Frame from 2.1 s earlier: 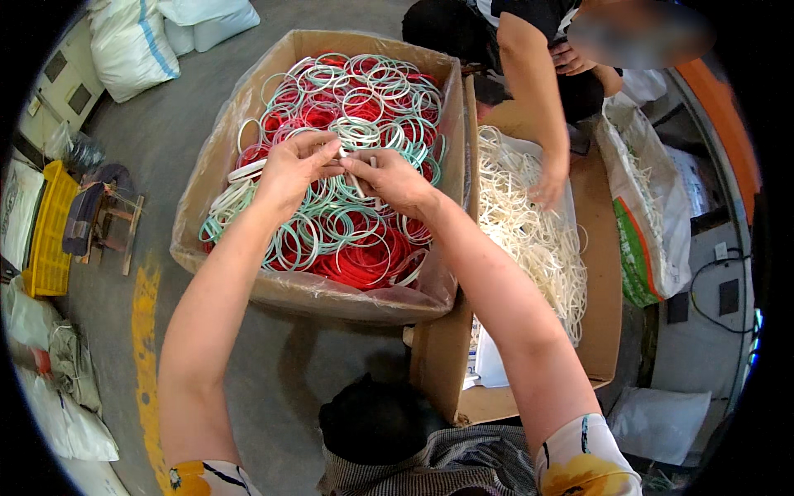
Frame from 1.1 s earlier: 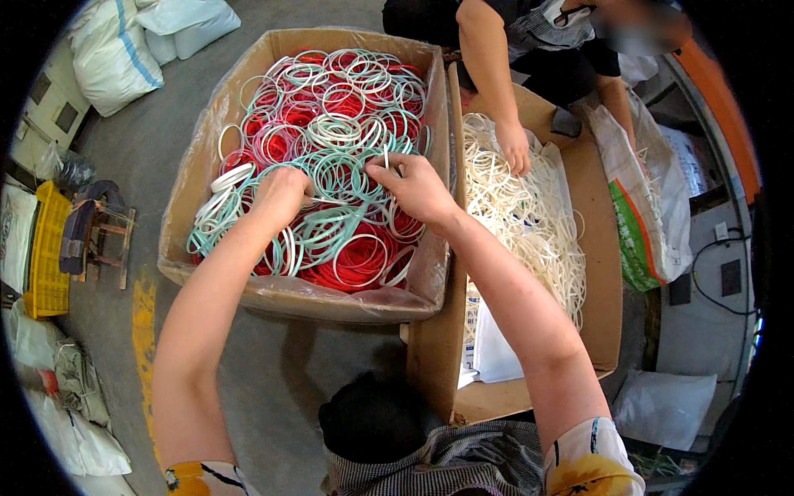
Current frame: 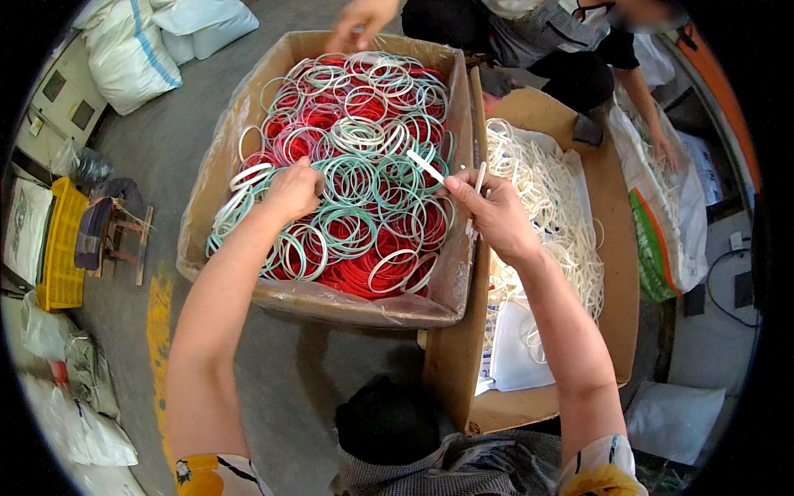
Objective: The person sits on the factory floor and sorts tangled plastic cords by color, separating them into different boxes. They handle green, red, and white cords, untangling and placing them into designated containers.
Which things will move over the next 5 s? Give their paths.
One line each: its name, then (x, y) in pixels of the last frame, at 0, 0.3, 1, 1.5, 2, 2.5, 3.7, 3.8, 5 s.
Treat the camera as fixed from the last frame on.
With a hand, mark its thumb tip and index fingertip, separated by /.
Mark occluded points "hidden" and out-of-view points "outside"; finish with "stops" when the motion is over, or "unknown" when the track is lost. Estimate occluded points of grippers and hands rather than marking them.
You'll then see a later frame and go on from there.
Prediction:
white plastic sprue sticks: (453, 186) (465, 188) (436, 214) (626, 279) (696, 181) hidden hidden hidden hidden
white woven scrap sack with green and orange band: (658, 205) (658, 205) (658, 205) (658, 205) (658, 205) (660, 222) stops
small bunch of white plastic rings: hidden hidden hidden hidden hidden hidden (657, 235) (652, 235) (614, 287)
left hand: (312, 197)/(318, 189) (320, 201)/(321, 194) (418, 208)/(419, 210) (631, 255)/(627, 259) (676, 249)/(682, 224) (638, 263)/(638, 265) (662, 243)/(658, 223) (658, 237)/(655, 228) (618, 282)/(612, 300)
right hand: (448, 182)/(443, 198) (463, 188)/(460, 205) (447, 224)/(457, 214) (632, 291)/(621, 289) (691, 197)/(689, 195) (647, 288)/(656, 277) (676, 259)/(671, 258) (674, 254)/(667, 251) (630, 213)/(632, 205)

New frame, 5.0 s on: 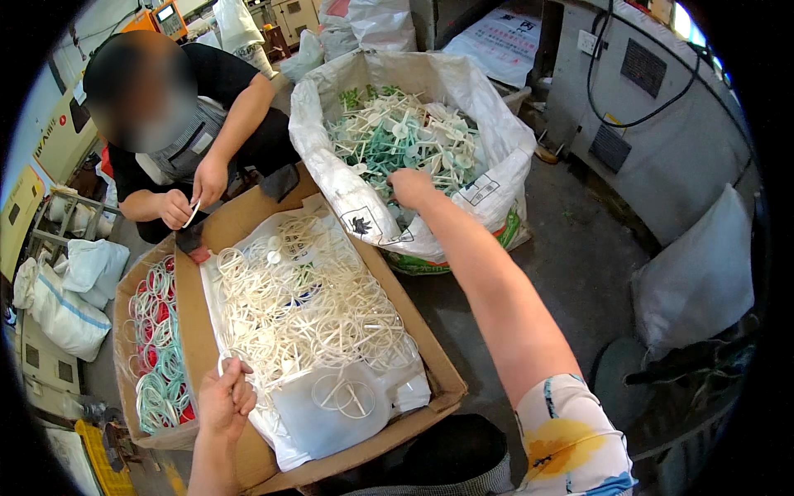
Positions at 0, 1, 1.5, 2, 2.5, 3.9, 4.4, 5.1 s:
small bunch of white plastic rings: (225, 367) (171, 405) (112, 388) (150, 380) hidden hidden hidden hidden
white plastic rings with sprues: (342, 392) (342, 392) (342, 392) (375, 406) (292, 386) (274, 385) (278, 382) (348, 343)
left hand: (231, 359)/(243, 373) (179, 412)/(199, 420) (127, 391)/(130, 399) (166, 413)/(154, 397) (216, 393)/(203, 369) (249, 376)/(257, 370) (270, 395)/(280, 377) (322, 411)/(319, 407)
right hand: (393, 189)/(392, 179) (356, 195)/(351, 182) (322, 385)/(310, 374) (377, 403)/(366, 394) (305, 383)/(310, 376) (280, 372)/(280, 367) (289, 365)/(283, 349) (336, 338)/(334, 309)

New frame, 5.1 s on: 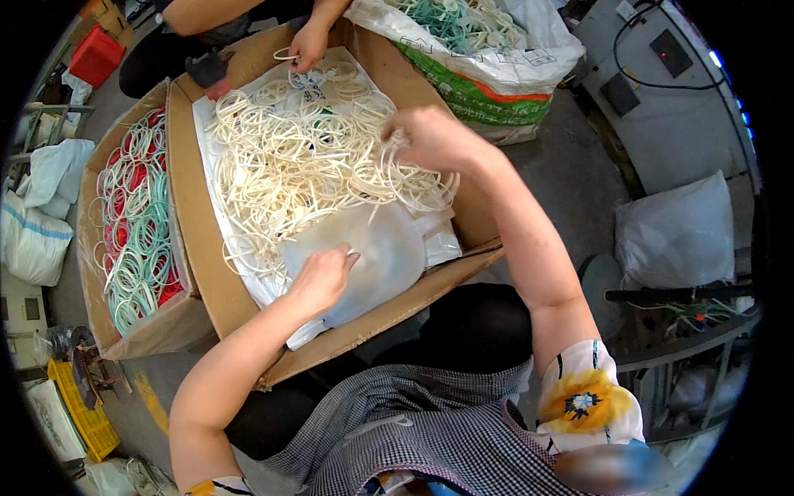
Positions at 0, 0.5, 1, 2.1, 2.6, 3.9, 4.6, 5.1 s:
white plastic rings with sprues: (403, 167) (401, 182) (360, 200) (385, 185) (390, 184) (338, 199) (347, 182) (354, 169)
left hand: (346, 265)/(339, 261) (293, 179)/(296, 171) (273, 175)/(268, 166) (263, 166)/(279, 160) (353, 241)/(353, 231) (311, 187)/(304, 192) (319, 199)/(319, 192) (340, 226)/(349, 213)
right hand: (391, 160)/(389, 131) (375, 160)/(368, 164) (345, 172)/(342, 172) (356, 151)/(350, 158) (356, 148)/(349, 149) (335, 171)/(336, 166) (334, 155)/(333, 155) (341, 155)/(331, 163)

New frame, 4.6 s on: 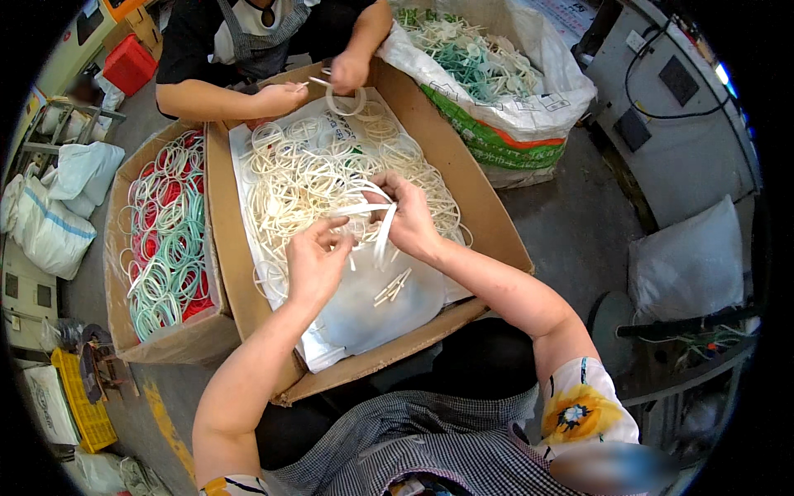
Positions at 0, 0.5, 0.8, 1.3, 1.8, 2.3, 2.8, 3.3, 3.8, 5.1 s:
white plastic rings with sprues: (378, 223) (386, 212) (379, 223) (365, 246) (365, 234) (359, 216) (380, 232) (360, 236) (374, 240) (407, 217)
left hand: (352, 237)/(351, 230) (372, 262)/(381, 251) (344, 220)/(352, 210) (340, 259)/(364, 245) (357, 252)/(359, 243) (334, 232)/(337, 231) (360, 250)/(367, 236) (346, 247)/(349, 235) (348, 254)/(358, 248) (392, 277)/(392, 282)
right hand: (367, 197)/(366, 196) (372, 197)/(363, 204) (364, 201)/(350, 211) (358, 225)/(352, 227) (368, 211)/(362, 224) (371, 207)/(362, 215) (363, 235)/(369, 255) (364, 235)/(361, 244) (376, 251)/(385, 263) (393, 193)/(392, 186)

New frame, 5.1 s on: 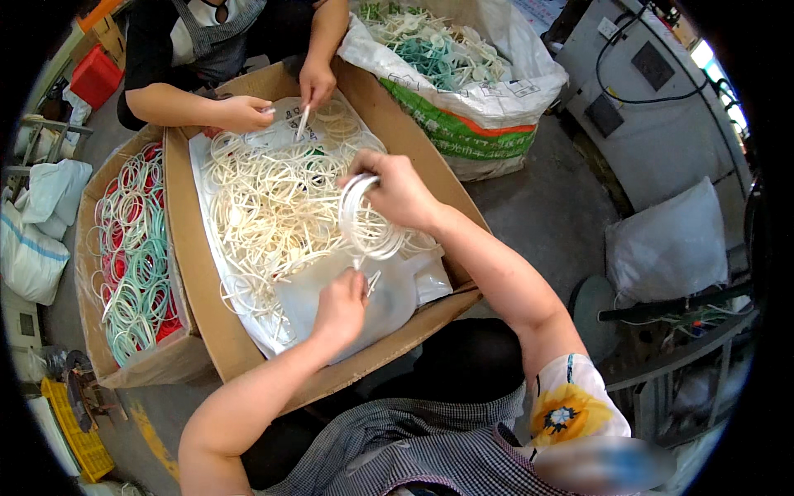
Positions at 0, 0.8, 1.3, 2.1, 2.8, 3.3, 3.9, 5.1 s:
white plastic rings with sprues: (368, 218) (397, 213) (359, 233) (344, 250) (340, 239) (331, 255) (340, 250) (348, 264)
left hand: (358, 282)/(359, 287) (361, 293)/(354, 273) (298, 219)/(290, 199) (276, 224)/(308, 224) (248, 226)/(256, 225) (311, 240)/(316, 251) (290, 248)/(284, 261) (320, 240)/(319, 251)
right hand: (352, 194)/(351, 187) (403, 201)/(390, 186) (339, 216)/(333, 200) (328, 221)/(321, 227) (333, 207)/(329, 206) (345, 242)/(322, 221) (337, 231)/(330, 220) (341, 247)/(340, 241)

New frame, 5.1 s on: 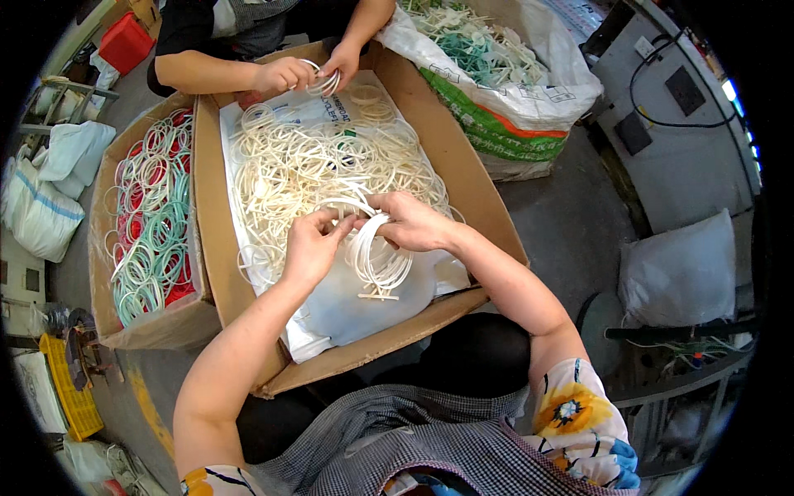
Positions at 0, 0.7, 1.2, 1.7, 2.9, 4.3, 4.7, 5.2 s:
white plastic rings with sprues: (373, 246) (424, 204) (416, 207) (393, 225) (406, 184) (337, 208) (334, 190) (344, 184)
left hand: (348, 218)/(345, 229) (305, 198)/(326, 200) (375, 240)/(371, 219) (308, 198)/(324, 214) (357, 209)/(360, 191) (293, 219)/(273, 195) (319, 185)/(317, 184) (326, 189)/(317, 202)
right hand: (369, 227)/(368, 221) (392, 180)/(380, 197) (371, 217)/(367, 210) (374, 188)/(375, 179) (394, 174)/(386, 165) (332, 186)/(337, 178) (350, 177)/(348, 178) (352, 167)/(355, 175)

